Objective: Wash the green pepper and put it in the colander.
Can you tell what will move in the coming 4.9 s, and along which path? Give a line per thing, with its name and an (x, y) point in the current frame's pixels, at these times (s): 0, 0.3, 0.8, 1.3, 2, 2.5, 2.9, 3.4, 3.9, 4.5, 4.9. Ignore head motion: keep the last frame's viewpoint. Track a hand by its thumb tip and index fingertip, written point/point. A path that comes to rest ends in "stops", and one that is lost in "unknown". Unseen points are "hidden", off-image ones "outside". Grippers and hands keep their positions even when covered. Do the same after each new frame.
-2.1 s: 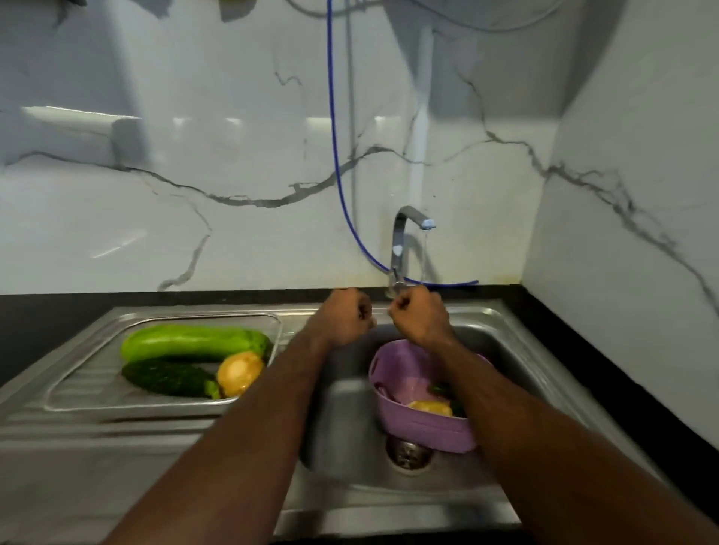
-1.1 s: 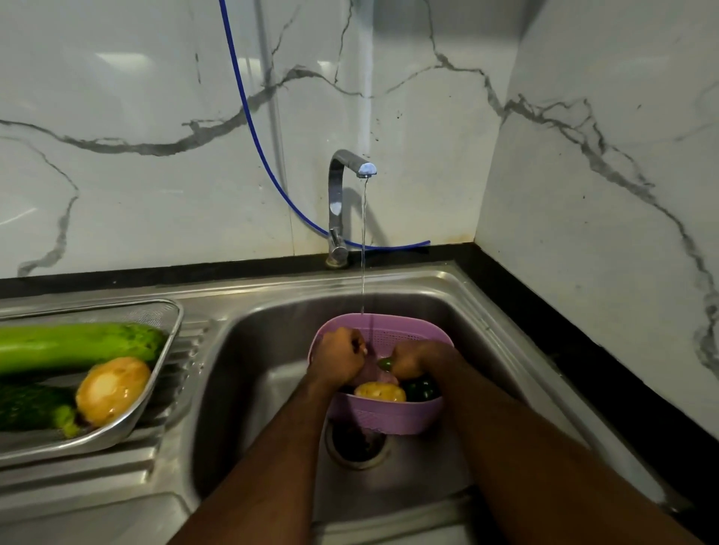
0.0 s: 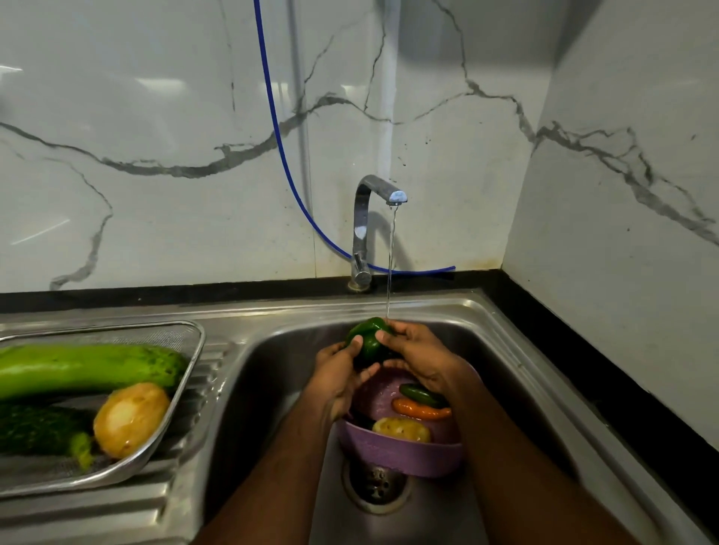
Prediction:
green bell pepper: (370, 340) (366, 340) (367, 333) (370, 331) (375, 332) (367, 332) (371, 328) (370, 328) (373, 330) (381, 342) (388, 335)
left hand: (361, 340)/(367, 341) (363, 337)/(364, 340) (362, 343)/(360, 326) (374, 329)/(371, 319) (390, 360)/(371, 321) (382, 360)/(363, 325) (387, 353)/(365, 307) (355, 317)/(381, 326) (376, 321)/(371, 304) (374, 328)/(379, 319) (405, 347)/(385, 309)
right hand: (377, 334)/(371, 325) (378, 312)/(372, 325) (380, 309)/(373, 309) (378, 317)/(371, 300) (370, 329)/(367, 313) (367, 325)/(360, 314) (386, 301)/(380, 302) (383, 300)/(370, 302) (374, 322)/(371, 297) (375, 328)/(366, 318) (386, 300)/(378, 320)

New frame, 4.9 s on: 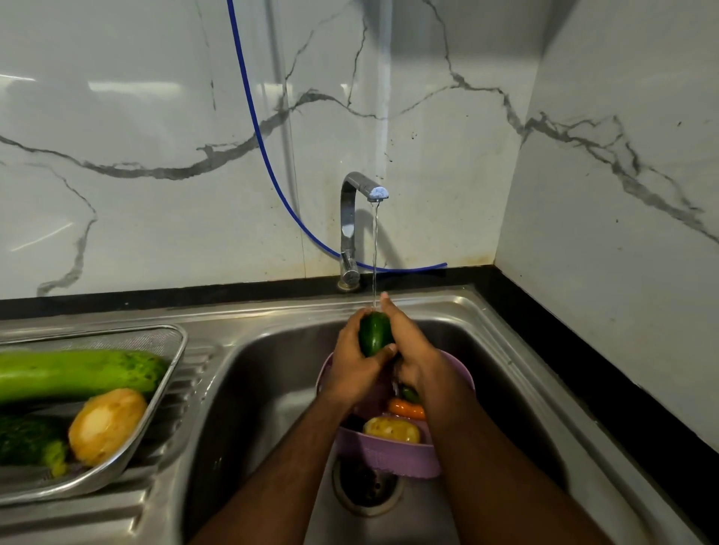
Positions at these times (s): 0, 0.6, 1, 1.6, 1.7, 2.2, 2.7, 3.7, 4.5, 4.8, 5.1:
green bell pepper: (375, 334) (362, 330) (378, 334) (375, 325) (373, 324) (361, 338) (374, 322) (364, 325) stops
left hand: (394, 346)/(374, 307) (352, 329)/(363, 327) (380, 334)/(377, 317) (359, 319)/(363, 311) (349, 319)/(361, 321) (344, 324)/(354, 337) (363, 325)/(374, 324) (347, 319)/(349, 306) (373, 341)/(347, 300) (373, 344)/(358, 304) (377, 343)/(354, 306)
right hand: (374, 298)/(368, 318) (356, 322)/(363, 304) (382, 302)/(374, 312) (388, 303)/(376, 316) (387, 301)/(372, 321) (365, 318)/(358, 325) (385, 289)/(381, 301) (369, 321)/(369, 300) (375, 311)/(368, 299) (381, 298)/(375, 300) (366, 309)/(360, 305)

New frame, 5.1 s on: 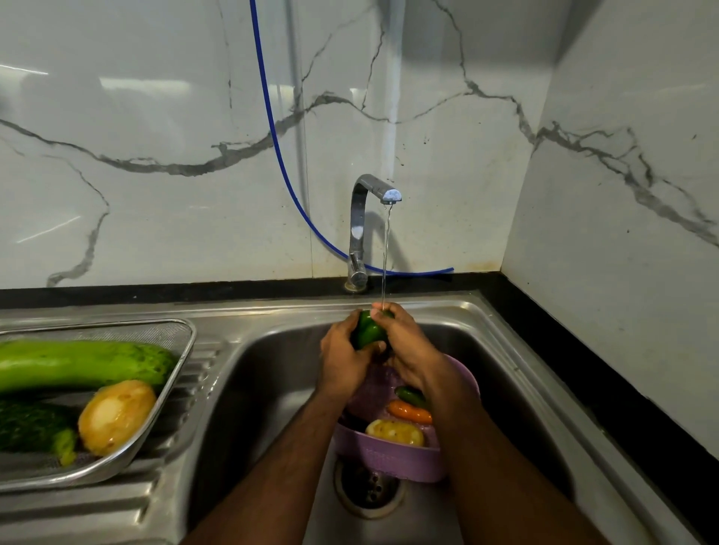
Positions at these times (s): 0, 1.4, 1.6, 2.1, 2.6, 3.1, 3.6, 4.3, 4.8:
green bell pepper: (368, 331) (379, 329) (375, 331) (376, 326) (376, 328) (371, 317) (370, 317) (374, 320) (383, 305)
left hand: (382, 345)/(360, 308) (393, 362)/(377, 305) (392, 358)/(367, 304) (390, 345)/(369, 294) (373, 332)/(361, 307) (376, 336)/(358, 297) (381, 341)/(357, 294) (384, 347)/(363, 298) (381, 317)/(376, 312)
right hand: (372, 311)/(366, 307) (393, 302)/(379, 305) (385, 308)/(373, 312) (384, 292)/(378, 303) (381, 309)/(380, 291) (385, 292)/(375, 296) (361, 311)/(370, 296) (370, 307)/(371, 297) (404, 287)/(397, 296)

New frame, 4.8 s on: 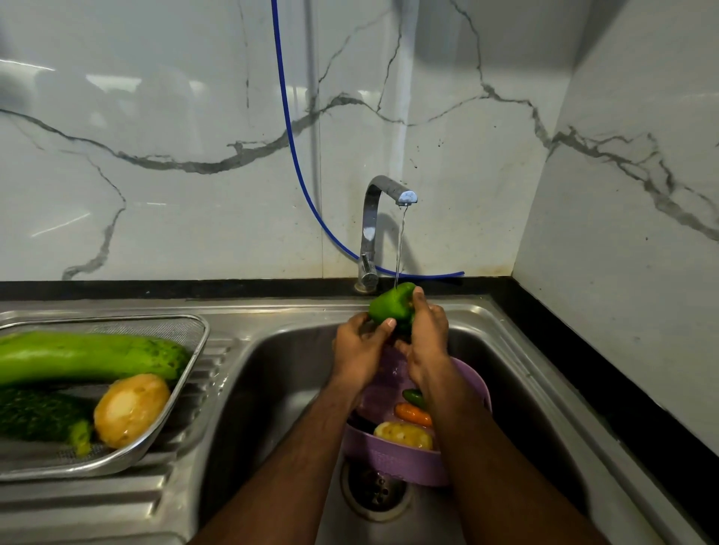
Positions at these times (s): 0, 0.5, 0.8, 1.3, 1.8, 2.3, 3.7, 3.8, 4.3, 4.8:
green bell pepper: (394, 307) (390, 320) (390, 316) (387, 321) (381, 326) (387, 323) (381, 328) (385, 331) (385, 338) (384, 321)
left hand: (392, 319)/(387, 313) (384, 312)/(381, 298) (399, 331)/(390, 302) (394, 338)/(376, 297) (386, 339)/(370, 298) (396, 331)/(375, 298) (382, 319)/(389, 311) (383, 319)/(390, 312) (378, 313)/(393, 330) (374, 326)/(376, 303)
right hand: (416, 289)/(408, 298) (399, 301)/(399, 303) (386, 306)/(390, 295) (375, 302)/(383, 298) (392, 300)/(376, 295) (396, 289)/(388, 294) (391, 295)/(382, 302) (387, 301)/(379, 305) (381, 299)/(382, 295) (405, 299)/(389, 291)

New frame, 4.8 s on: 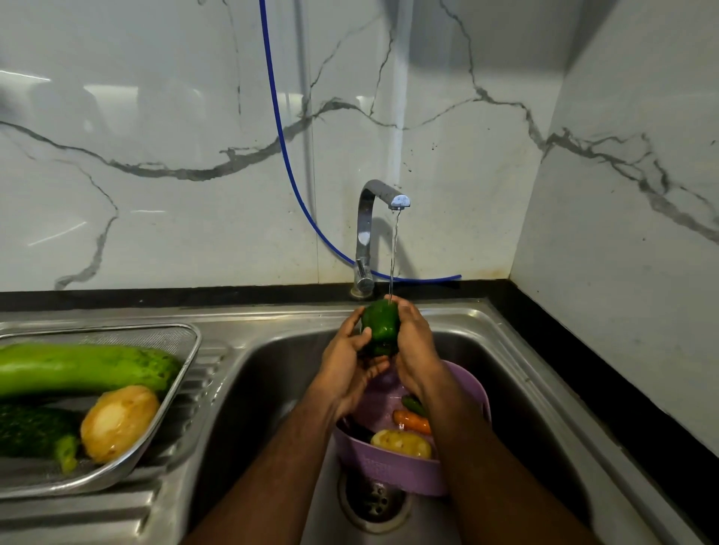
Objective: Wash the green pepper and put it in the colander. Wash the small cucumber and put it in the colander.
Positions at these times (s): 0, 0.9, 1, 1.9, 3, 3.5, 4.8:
green bell pepper: (380, 327) (382, 333) (381, 337) (322, 346) outside outside hidden
left hand: (370, 332)/(371, 308) (385, 352)/(368, 301) (377, 360)/(368, 314) (227, 338)/(218, 342) outside (24, 334)/(30, 338) (370, 379)/(374, 384)
right hand: (401, 304)/(385, 296) (369, 324)/(388, 321) (368, 330)/(384, 322) (306, 366)/(334, 313) outside (93, 357)/(109, 332) (407, 397)/(424, 384)

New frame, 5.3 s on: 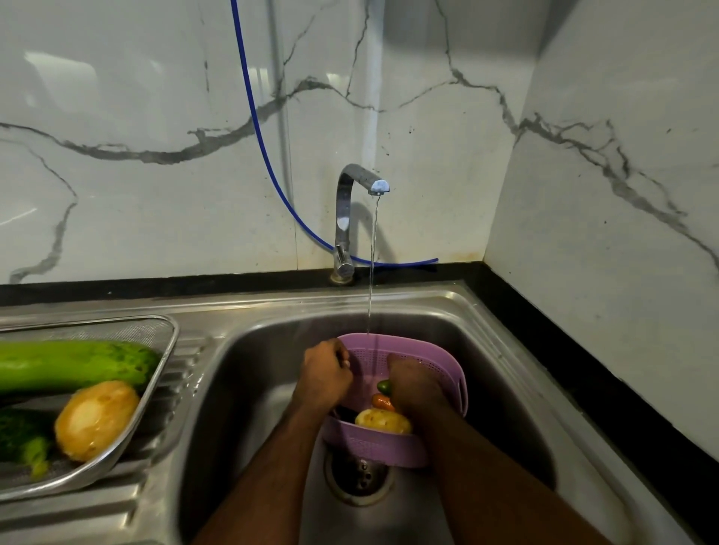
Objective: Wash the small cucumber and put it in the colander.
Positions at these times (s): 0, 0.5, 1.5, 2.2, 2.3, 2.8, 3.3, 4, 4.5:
small green cucumber: (388, 388) (364, 328) (358, 319) (358, 322) (357, 323) (348, 316) (364, 319) (367, 317) (356, 310)
left hand: (339, 362)/(348, 360) (362, 346)/(358, 351) (363, 319)/(372, 344) (342, 320)/(361, 341) (350, 324)/(357, 337) (347, 327)/(343, 319) (362, 332)/(359, 316) (359, 332)/(363, 331) (353, 324)/(351, 332)
right hand: (382, 380)/(393, 365) (365, 315)/(360, 312) (373, 280)/(356, 296) (364, 286)/(347, 298) (369, 285)/(350, 301) (341, 310)/(342, 302) (376, 294)/(363, 297) (371, 291)/(366, 292) (359, 296)/(355, 295)

